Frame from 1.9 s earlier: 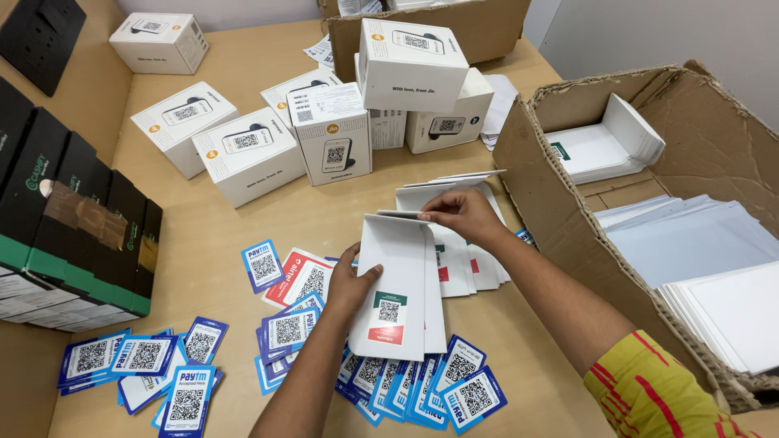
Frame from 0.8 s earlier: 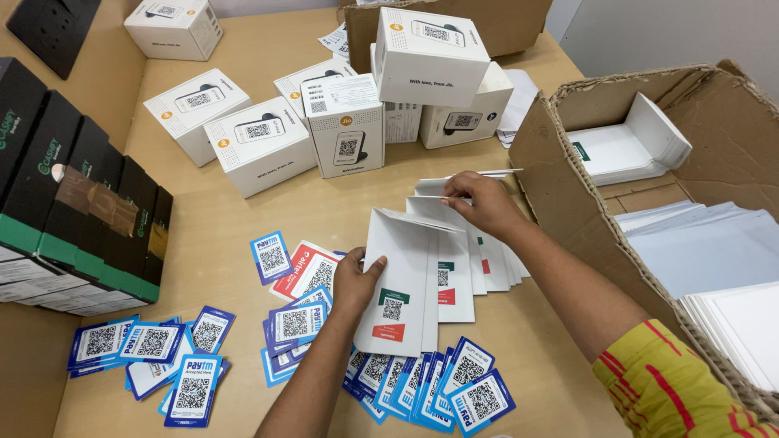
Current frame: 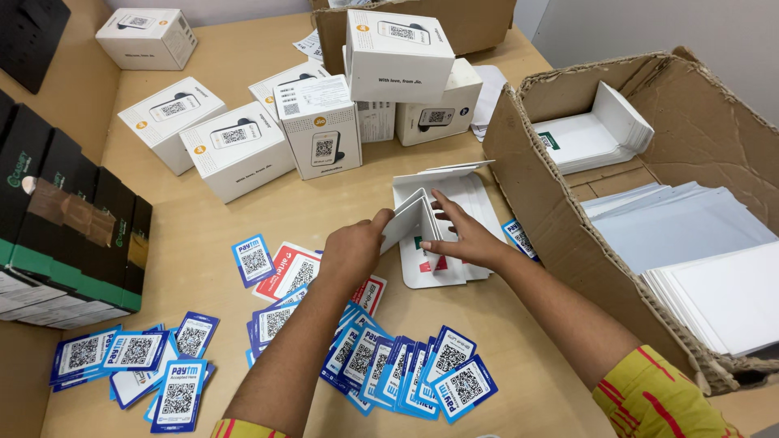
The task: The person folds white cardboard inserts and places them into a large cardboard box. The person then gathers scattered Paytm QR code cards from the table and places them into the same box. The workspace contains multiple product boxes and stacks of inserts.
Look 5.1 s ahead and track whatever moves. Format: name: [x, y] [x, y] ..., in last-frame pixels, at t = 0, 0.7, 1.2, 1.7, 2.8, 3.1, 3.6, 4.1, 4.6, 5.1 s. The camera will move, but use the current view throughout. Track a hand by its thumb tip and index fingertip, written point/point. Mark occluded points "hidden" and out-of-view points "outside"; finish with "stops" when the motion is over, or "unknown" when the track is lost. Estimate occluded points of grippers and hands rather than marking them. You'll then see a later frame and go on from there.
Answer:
folded white QR inserts: [409, 219] [415, 224] [391, 240] [374, 218] [571, 130] [567, 130] [561, 139] [586, 135] stops
folded white QR inserts: [428, 249] [428, 249] [428, 249] [428, 249] [428, 249] [428, 249] [428, 249] [428, 249] [423, 224] [411, 235]
left hand: [381, 238]/[388, 218] [396, 242]/[390, 230] [354, 265]/[351, 246] [338, 235]/[329, 229] [608, 225]/[605, 183] [592, 235]/[575, 212] [594, 237]/[573, 215] [594, 239]/[582, 208] [432, 258]/[402, 219] [414, 251]/[374, 233]
right hand: [425, 249]/[435, 189] [438, 237]/[420, 198] [438, 237]/[420, 195] [422, 219]/[430, 177] [616, 107]/[628, 97] [615, 113]/[625, 99] [611, 123]/[610, 91] [551, 89]/[573, 45] [445, 238]/[448, 219] [447, 282]/[448, 245]

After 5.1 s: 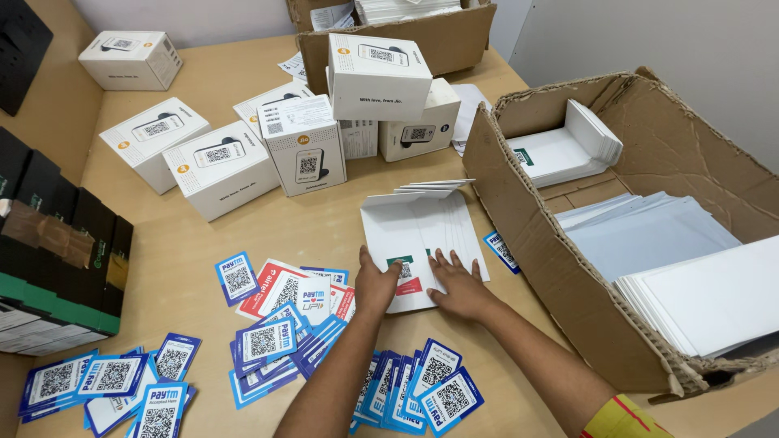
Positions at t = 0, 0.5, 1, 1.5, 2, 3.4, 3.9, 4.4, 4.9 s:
folded white QR inserts: [397, 248] [383, 247] [390, 229] [405, 237] [402, 235] [543, 143] [538, 160] [540, 154] [537, 151]
left hand: [399, 264]/[359, 248] [387, 266]/[357, 251] [378, 243]/[366, 228] [371, 259]/[369, 245] [389, 250]/[364, 237] [555, 235]/[550, 223] [553, 234]/[545, 226] [551, 230]/[546, 224] [549, 233]/[541, 228]
right hand: [432, 294]/[432, 257] [422, 294]/[421, 254] [460, 241]/[476, 216] [429, 241]/[431, 225] [440, 228]/[444, 191] [599, 110]/[593, 79] [586, 130]/[582, 106] [562, 124]/[572, 87] [544, 186]/[527, 144]

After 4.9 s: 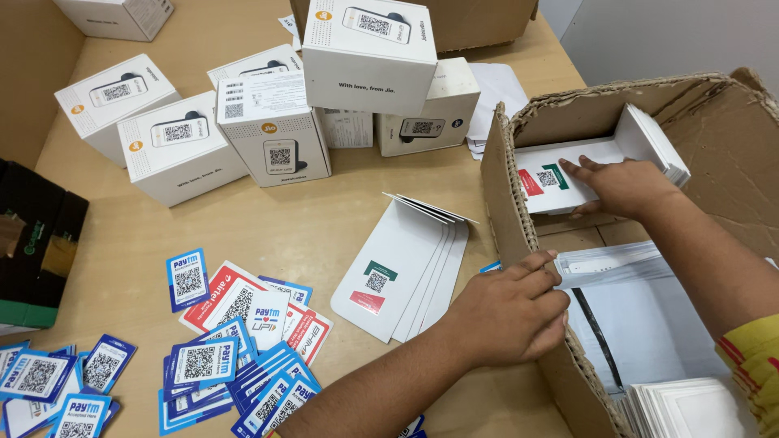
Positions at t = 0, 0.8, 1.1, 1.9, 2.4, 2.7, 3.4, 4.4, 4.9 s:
folded white QR inserts: [575, 172] [598, 199] [598, 199] [598, 199] [598, 199] [598, 199] [598, 199] hidden hidden
folded white QR inserts: [388, 263] [388, 263] [388, 262] [350, 263] [379, 268] [378, 267] [338, 266] [596, 166] [580, 170]
left hand: [560, 317]/[552, 305] [470, 326]/[477, 264] [394, 332]/[357, 263] [314, 294]/[307, 269] [315, 306]/[313, 294] [322, 303]/[307, 298] [310, 283]/[286, 281] [588, 314]/[587, 239] [586, 312]/[560, 283]
right hand: [575, 218]/[563, 160] [504, 154]/[512, 140] [392, 249]/[403, 242] [417, 304]/[430, 277] [395, 305]/[411, 253] [396, 299]/[414, 255] [405, 288]/[400, 243] [694, 157]/[709, 148] [650, 154]/[668, 133]

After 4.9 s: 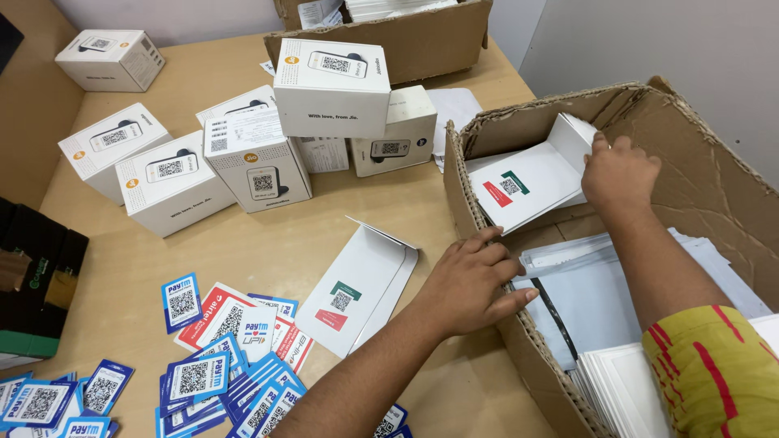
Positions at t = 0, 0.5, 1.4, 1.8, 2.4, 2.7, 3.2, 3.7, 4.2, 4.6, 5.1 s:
folded white QR inserts: [355, 283] [355, 283] [355, 283] [355, 283] [362, 276] [372, 265] [375, 277] [386, 282] [388, 286] [384, 259] [385, 279]
left hand: [530, 295]/[511, 274] [530, 296]/[510, 276] [527, 298]/[509, 278] [528, 299]/[514, 274] [397, 359]/[403, 296] [351, 355]/[346, 304] [353, 332]/[326, 280] [365, 297]/[337, 274] [366, 292]/[343, 278] [352, 284]/[351, 271] [337, 301]/[355, 269]
right hand: [588, 159]/[602, 140] [538, 241]/[486, 171] [498, 214]/[476, 161] [501, 221]/[472, 162] [355, 199]/[360, 187] [312, 322]/[312, 299] [381, 353]/[412, 289] [372, 358]/[407, 291] [368, 363]/[406, 294] [411, 322]/[423, 308] [390, 314]/[417, 248]

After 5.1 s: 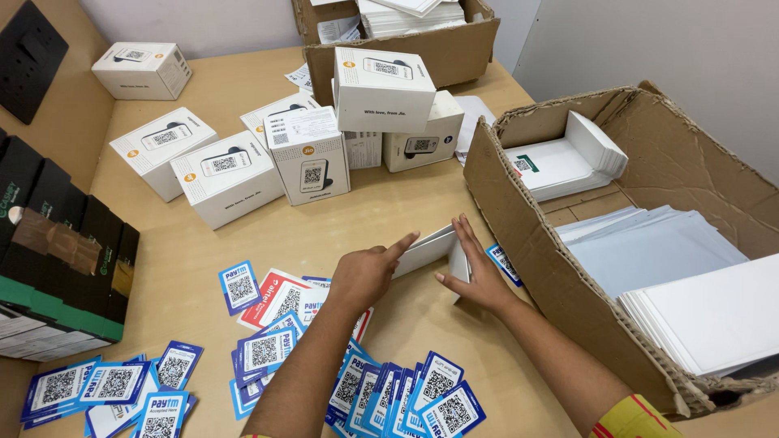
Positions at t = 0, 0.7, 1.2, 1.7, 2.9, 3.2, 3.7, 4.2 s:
folded white QR inserts: [426, 252] [423, 248] [437, 205] [554, 148] [543, 160] [564, 153] stops
small bunch of blue Paytm cards: [114, 392] [114, 392] [114, 392] [114, 392] [114, 392] [114, 392] [142, 384] [177, 387]
thick bunch of blue Paytm cards: [408, 399] [408, 399] [408, 399] [408, 399] [408, 399] [408, 399] [390, 381] [384, 361]
left hand: [393, 265]/[408, 237] [377, 265]/[401, 234] [408, 193]/[401, 163] [444, 220]/[433, 204] [418, 290]/[411, 278] [396, 294]/[390, 278] [107, 364]/[66, 364] [147, 359]/[125, 353]
right hand: [439, 277]/[460, 218] [438, 278]/[462, 221] [499, 165]/[493, 128] [614, 119]/[621, 100] [550, 149]/[580, 104] [492, 154]/[510, 97] outside/[350, 384] [350, 400]/[346, 349]

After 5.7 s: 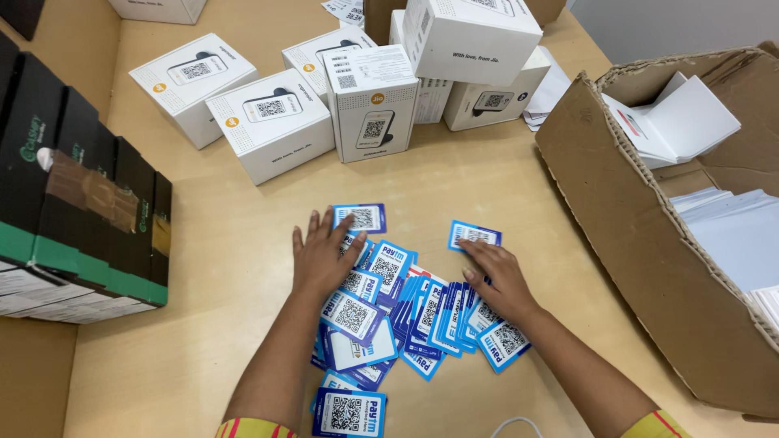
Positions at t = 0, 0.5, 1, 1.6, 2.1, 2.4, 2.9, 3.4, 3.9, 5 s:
small bunch of blue Paytm cards: [351, 319] [347, 340] [350, 315] stops
thick bunch of blue Paytm cards: [453, 316] [444, 322] [467, 316] [492, 317] [477, 312] [478, 316] [480, 316] [493, 317] [504, 315] [498, 311]
single blue Paytm card: [475, 238] [440, 256] stops
single blue Paytm card: [359, 219] [384, 238] stops
left hand: [365, 238]/[351, 217] [360, 363]/[349, 301] [496, 388]/[464, 312] [501, 361]/[507, 305] [501, 349]/[483, 295] [495, 352]/[486, 305] [496, 354]/[480, 294] [499, 347]/[500, 310] [504, 335]/[518, 297] [508, 332]/[528, 309]
right hand: [465, 275]/[464, 241] [464, 377]/[464, 289] [509, 320]/[530, 279] [512, 362]/[522, 286] [503, 345]/[520, 281] [501, 352]/[511, 289] [509, 342]/[527, 277] [514, 335]/[520, 280] [516, 331]/[516, 294] [515, 332]/[518, 301]

